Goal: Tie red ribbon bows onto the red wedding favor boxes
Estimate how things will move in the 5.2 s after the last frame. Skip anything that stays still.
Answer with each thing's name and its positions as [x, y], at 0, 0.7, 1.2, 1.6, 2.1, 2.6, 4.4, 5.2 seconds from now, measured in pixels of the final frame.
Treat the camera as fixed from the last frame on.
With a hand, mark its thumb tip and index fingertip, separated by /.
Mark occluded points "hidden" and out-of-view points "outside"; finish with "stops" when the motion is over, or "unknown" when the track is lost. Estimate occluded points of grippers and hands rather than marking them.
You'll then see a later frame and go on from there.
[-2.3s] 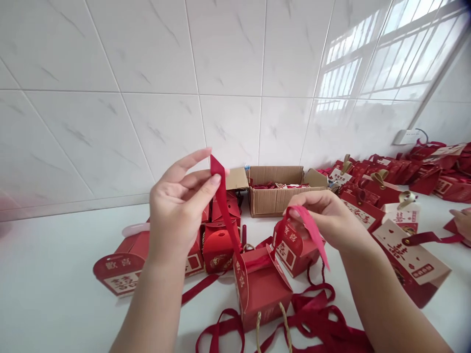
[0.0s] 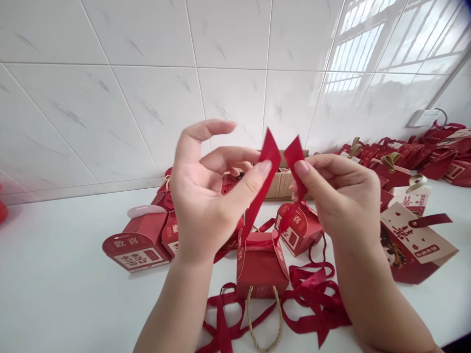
red satin ribbon: [259, 196] [271, 195] [267, 211] [261, 202] [264, 200] [255, 192] [261, 251] [265, 250]
left hand: [271, 161]/[239, 133] [276, 160]/[273, 165] [264, 196]/[255, 214] [256, 206]/[266, 213] [254, 202]/[268, 199] [242, 193]/[249, 178] [172, 245]/[175, 245] [250, 260]/[251, 254]
right hand: [297, 166]/[294, 170] [280, 184]/[279, 195] [281, 207]/[268, 216] [276, 204]/[270, 212] [279, 200]/[272, 210] [283, 194]/[272, 193] [355, 264]/[365, 279] [286, 254]/[277, 238]

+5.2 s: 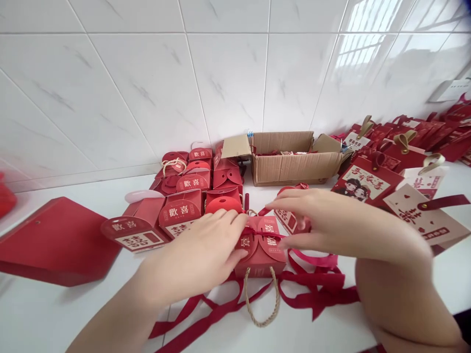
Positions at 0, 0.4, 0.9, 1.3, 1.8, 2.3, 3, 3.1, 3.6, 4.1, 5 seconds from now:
red satin ribbon: [259, 233] [259, 233] [257, 232] [259, 233] [257, 232] [259, 232] [267, 216] [268, 217] [261, 226] [258, 226] [257, 224]
left hand: [244, 243]/[246, 237] [242, 237]/[251, 227] [246, 238]/[236, 233] [246, 230]/[230, 241] [241, 228]/[225, 234] [236, 237]/[216, 237] [257, 215]/[256, 224] [262, 215]/[257, 226] [241, 228]/[230, 231] [238, 228]/[224, 238] [262, 215]/[254, 206]
right hand: [281, 237]/[272, 221] [266, 258]/[264, 234] [269, 259]/[262, 223] [282, 241]/[297, 244] [286, 239]/[294, 241] [291, 237]/[308, 231] [277, 223]/[274, 220] [269, 226]/[264, 216] [266, 226]/[261, 228] [264, 224]/[263, 229] [259, 238]/[254, 241]

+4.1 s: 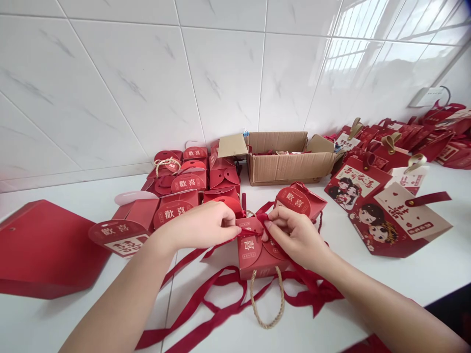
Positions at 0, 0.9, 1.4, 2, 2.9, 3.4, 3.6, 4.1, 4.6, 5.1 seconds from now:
red satin ribbon: [259, 226] [259, 224] [265, 223] [268, 223] [267, 222] [265, 221] [265, 222] [264, 228] [266, 235] [264, 233]
left hand: [239, 228]/[224, 239] [266, 214]/[257, 206] [268, 235]/[261, 232] [271, 234]/[267, 223] [263, 226]/[271, 227] [259, 217]/[265, 216] [262, 230]/[255, 228] [257, 229]/[257, 234] stops
right hand: [265, 223]/[264, 229] [261, 238]/[256, 241] [262, 233]/[263, 242] [268, 227]/[277, 222] [267, 231]/[265, 237] [264, 228]/[272, 246] [262, 231]/[269, 249] [279, 254]/[265, 234] [269, 227]/[265, 218] [269, 230]/[281, 229]

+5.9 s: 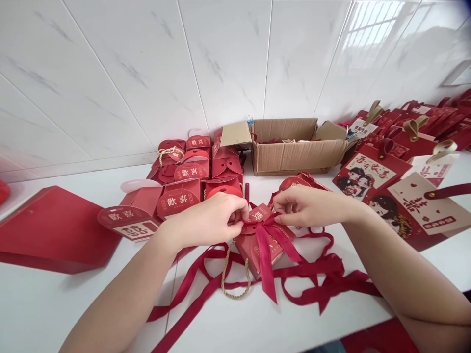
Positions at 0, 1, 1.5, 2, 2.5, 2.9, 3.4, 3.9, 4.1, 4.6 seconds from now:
left hand: [242, 223]/[245, 227] [256, 224]/[249, 227] [253, 231]/[247, 229] [261, 216]/[237, 227] [266, 227]/[243, 227] [273, 224]/[249, 219] [275, 221]/[250, 220] [271, 225]/[248, 218] stops
right hand: [278, 221]/[291, 219] [276, 220]/[273, 219] [278, 227]/[281, 224] [275, 232]/[288, 227] [273, 219]/[281, 225] [273, 218]/[282, 221] [273, 220]/[284, 222] [273, 220]/[294, 218] [276, 222]/[296, 219] [286, 222]/[296, 222]

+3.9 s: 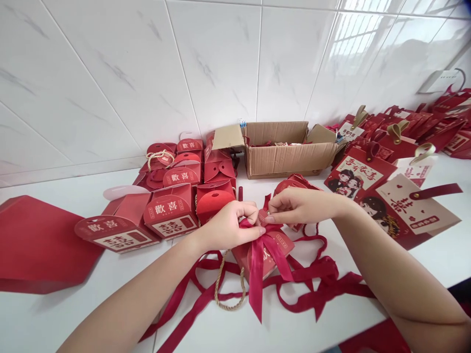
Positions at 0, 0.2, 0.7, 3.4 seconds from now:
left hand: [264, 231]/[241, 225] [264, 231]/[241, 224] [263, 232]/[243, 225] [125, 265]/[143, 236]
right hand: [266, 227]/[287, 223] [270, 229]/[289, 224] [280, 228]/[290, 228] [289, 156]/[284, 137]

